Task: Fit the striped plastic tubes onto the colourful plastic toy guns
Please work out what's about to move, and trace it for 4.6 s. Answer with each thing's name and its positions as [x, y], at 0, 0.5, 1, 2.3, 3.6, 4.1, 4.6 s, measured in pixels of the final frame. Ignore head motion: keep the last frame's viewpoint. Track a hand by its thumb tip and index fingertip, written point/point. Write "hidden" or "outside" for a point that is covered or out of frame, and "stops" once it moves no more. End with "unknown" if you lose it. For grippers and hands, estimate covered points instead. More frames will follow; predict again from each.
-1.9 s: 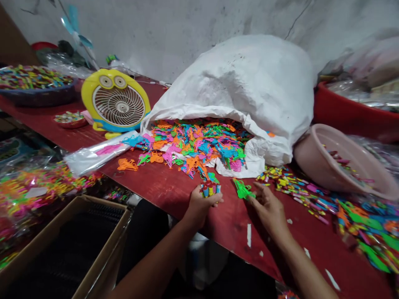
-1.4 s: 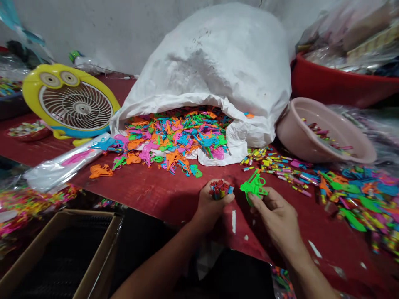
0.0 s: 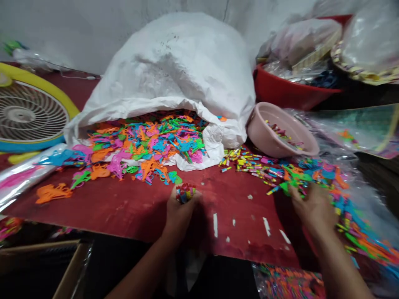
bunch of striped plastic tubes: [186, 194] [173, 198] [177, 192] [191, 192] [199, 203] [204, 203] [172, 191]
green and blue toy guns: [175, 178] [176, 177] [200, 181] [216, 189] [222, 198] [225, 197] [294, 185]
left hand: [200, 193]/[193, 193] [185, 194]/[179, 194] [190, 189]/[183, 191] [202, 192]/[195, 192] [207, 202]/[206, 196] [211, 205]/[211, 200] [186, 190]/[182, 194]
right hand: [286, 184]/[297, 184] [179, 180]/[180, 176] [209, 185]/[209, 187] [214, 195]/[216, 196] [220, 201]/[221, 209] [220, 200]/[218, 207] [288, 181]/[300, 179]

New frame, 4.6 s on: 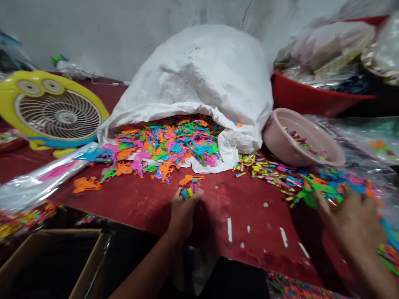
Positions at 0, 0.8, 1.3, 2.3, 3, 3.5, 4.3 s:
bunch of striped plastic tubes: [188, 191] [186, 192] [214, 193] [218, 200] [209, 195] [199, 187] [198, 186]
green and blue toy guns: [315, 195] [303, 198] [303, 198] [303, 198] hidden hidden hidden
orange and blue toy guns: [190, 180] [207, 184] [234, 200] [241, 197] [293, 196] [304, 191] [304, 191]
green and blue toy guns: hidden hidden hidden hidden hidden [211, 160] [226, 193]
left hand: [203, 191]/[198, 195] [198, 190]/[193, 193] [225, 205]/[222, 204] [229, 203]/[225, 201] [224, 195]/[217, 198] [213, 185]/[207, 183] [211, 186]/[206, 186]
right hand: [308, 190]/[322, 190] [213, 193]/[211, 197] [244, 201]/[237, 182] [238, 204]/[240, 211] [291, 196]/[292, 203] [229, 157]/[229, 160] [238, 196]/[229, 184]

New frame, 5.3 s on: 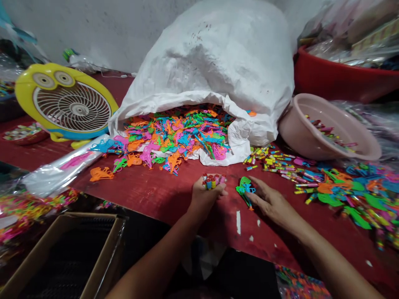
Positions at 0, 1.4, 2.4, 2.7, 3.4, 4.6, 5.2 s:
bunch of striped plastic tubes: [213, 182] [224, 190] [216, 185] [203, 176] [205, 179] [210, 180] [209, 178]
green and blue toy guns: [246, 190] [253, 186] [298, 188] [328, 197] stops
blue toy guns: hidden hidden hidden hidden [220, 159] [230, 205] [226, 206]
left hand: [226, 184]/[221, 182] [241, 195]/[234, 188] [232, 187]/[226, 183] [218, 176]/[214, 173] [219, 177]/[216, 177] [225, 181]/[217, 182] [222, 174]/[216, 176]
right hand: [250, 192]/[248, 178] [255, 198]/[251, 197] [299, 194]/[297, 201] [312, 175]/[313, 169] [235, 170]/[237, 171] [244, 192]/[247, 167] [244, 214]/[221, 208]

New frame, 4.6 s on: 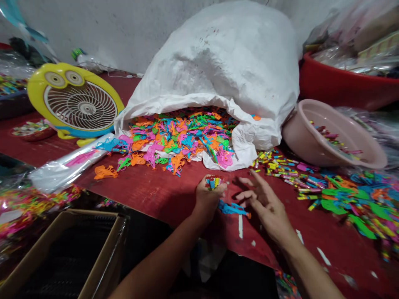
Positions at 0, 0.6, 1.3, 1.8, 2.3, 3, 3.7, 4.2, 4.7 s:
bunch of striped plastic tubes: [213, 183] [212, 181] [220, 185] [219, 185] [237, 194] [238, 196] [225, 187] [215, 178] [214, 180]
blue toy guns: [233, 208] [228, 209] [242, 206] [256, 195] [263, 197] [267, 199] [332, 198] [348, 214] [348, 214]
pink toy gun: hidden [225, 158] [225, 158] [225, 158] [225, 158] [225, 158] [225, 158] [225, 158] [239, 158]
left hand: [228, 185]/[220, 185] [226, 177]/[219, 178] [234, 185]/[227, 184] [234, 185]/[227, 184] [251, 197]/[244, 195] [251, 201]/[246, 197] [240, 188]/[234, 182] [227, 178]/[224, 177] [224, 177]/[222, 179]
right hand: [248, 196]/[250, 171] [247, 218]/[223, 211] [256, 210]/[241, 196] [262, 204]/[252, 192] [257, 203]/[253, 208] [261, 205]/[260, 214] [312, 197]/[313, 211] [240, 160]/[240, 161] [242, 162]/[244, 164]

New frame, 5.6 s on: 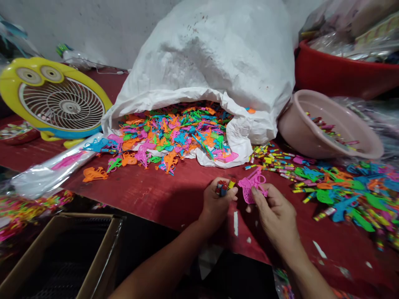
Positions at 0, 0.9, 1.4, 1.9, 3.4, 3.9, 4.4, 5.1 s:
bunch of striped plastic tubes: [224, 188] [229, 193] [236, 197] [213, 181] [228, 188] [228, 190] [229, 193] [234, 198]
pink toy gun: [252, 185] [253, 186] [257, 187] hidden [349, 205] stops
pink and orange toy guns: [227, 156] [227, 156] [227, 156] [227, 156] [256, 187] [253, 187] [256, 188] [260, 192]
left hand: [238, 189]/[231, 187] [238, 195]/[237, 195] [242, 198]/[241, 194] [224, 178]/[221, 180] [241, 190]/[237, 190] [241, 191]/[238, 188] [244, 194]/[243, 193] [249, 202]/[250, 211]
right hand: [254, 189]/[253, 196] [253, 191]/[250, 194] [262, 189]/[258, 196] unknown

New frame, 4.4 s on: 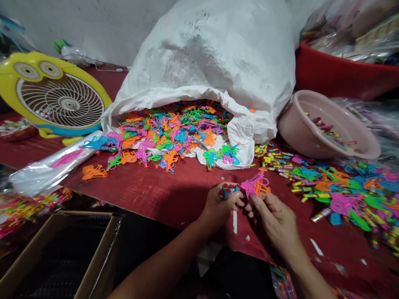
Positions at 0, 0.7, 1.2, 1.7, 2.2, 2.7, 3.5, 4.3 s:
bunch of striped plastic tubes: [229, 192] [233, 196] [232, 194] [208, 180] [210, 181] [210, 182] [212, 181] [221, 189]
bunch of blue, green and pink toy guns: [228, 154] [228, 154] [228, 154] [228, 154] [225, 154] [223, 155] [244, 172] [239, 185]
left hand: [244, 193]/[242, 192] [249, 200]/[249, 209] [245, 197]/[244, 193] [224, 177]/[221, 176] [223, 178]/[223, 177] [223, 179]/[222, 176] [225, 179]/[223, 175] [235, 187]/[234, 187]
right hand: [253, 199]/[250, 206] [257, 203]/[257, 217] [253, 199]/[251, 211] unknown

